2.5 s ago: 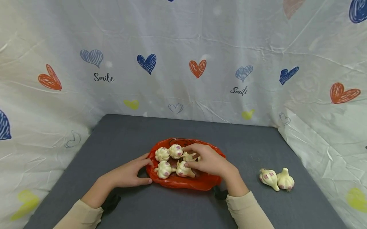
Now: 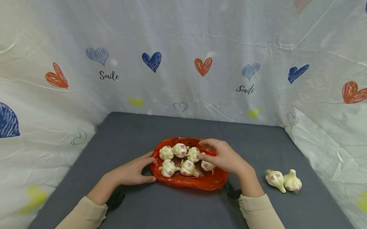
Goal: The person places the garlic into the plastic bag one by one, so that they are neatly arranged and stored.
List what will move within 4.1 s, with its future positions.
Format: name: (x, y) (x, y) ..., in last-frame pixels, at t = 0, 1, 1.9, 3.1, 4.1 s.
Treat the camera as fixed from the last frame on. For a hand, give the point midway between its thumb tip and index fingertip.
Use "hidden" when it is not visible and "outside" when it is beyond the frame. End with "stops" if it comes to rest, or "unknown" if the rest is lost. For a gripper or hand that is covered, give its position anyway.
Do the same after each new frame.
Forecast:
right hand: (198, 151) (216, 156) (232, 160) (253, 164) (261, 173)

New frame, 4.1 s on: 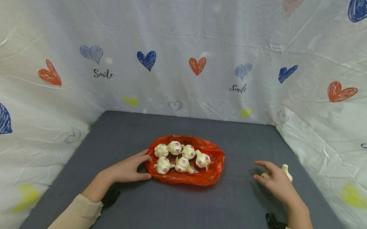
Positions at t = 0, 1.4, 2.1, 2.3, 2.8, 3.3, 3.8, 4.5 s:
white garlic bulb with purple streaks: (266, 176) (260, 178) (258, 174) (257, 172) (246, 163) (231, 154) (213, 153) (199, 158)
right hand: (253, 169) (252, 171) (251, 168) (250, 166) (239, 157) (224, 150) (206, 151) (191, 157)

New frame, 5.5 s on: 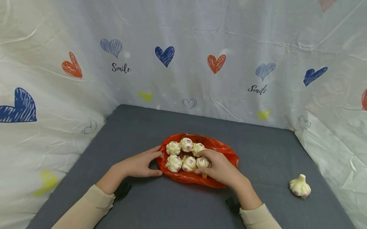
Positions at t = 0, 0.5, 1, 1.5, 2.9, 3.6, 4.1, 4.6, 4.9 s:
right hand: (195, 163) (195, 165) (197, 161) (199, 160) (216, 153) (233, 152) (247, 154) (259, 157) (269, 159)

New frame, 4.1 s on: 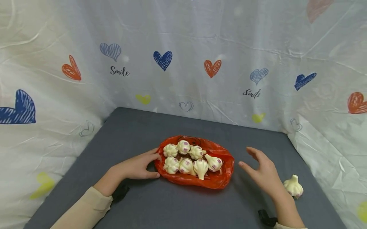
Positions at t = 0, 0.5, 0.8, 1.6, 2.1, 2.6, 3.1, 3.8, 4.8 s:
right hand: (242, 156) (253, 158) (263, 159) (285, 167) (286, 175) (285, 179) (283, 183) (282, 182) (280, 178)

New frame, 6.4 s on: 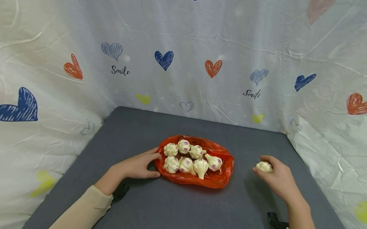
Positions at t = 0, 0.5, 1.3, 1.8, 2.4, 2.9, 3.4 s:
white garlic bulb with purple streaks: (264, 168) (257, 165) (242, 164) (229, 165) (218, 165) (215, 166) (215, 166)
right hand: (255, 162) (247, 160) (233, 160) (220, 162) (210, 162) (206, 160) (206, 160)

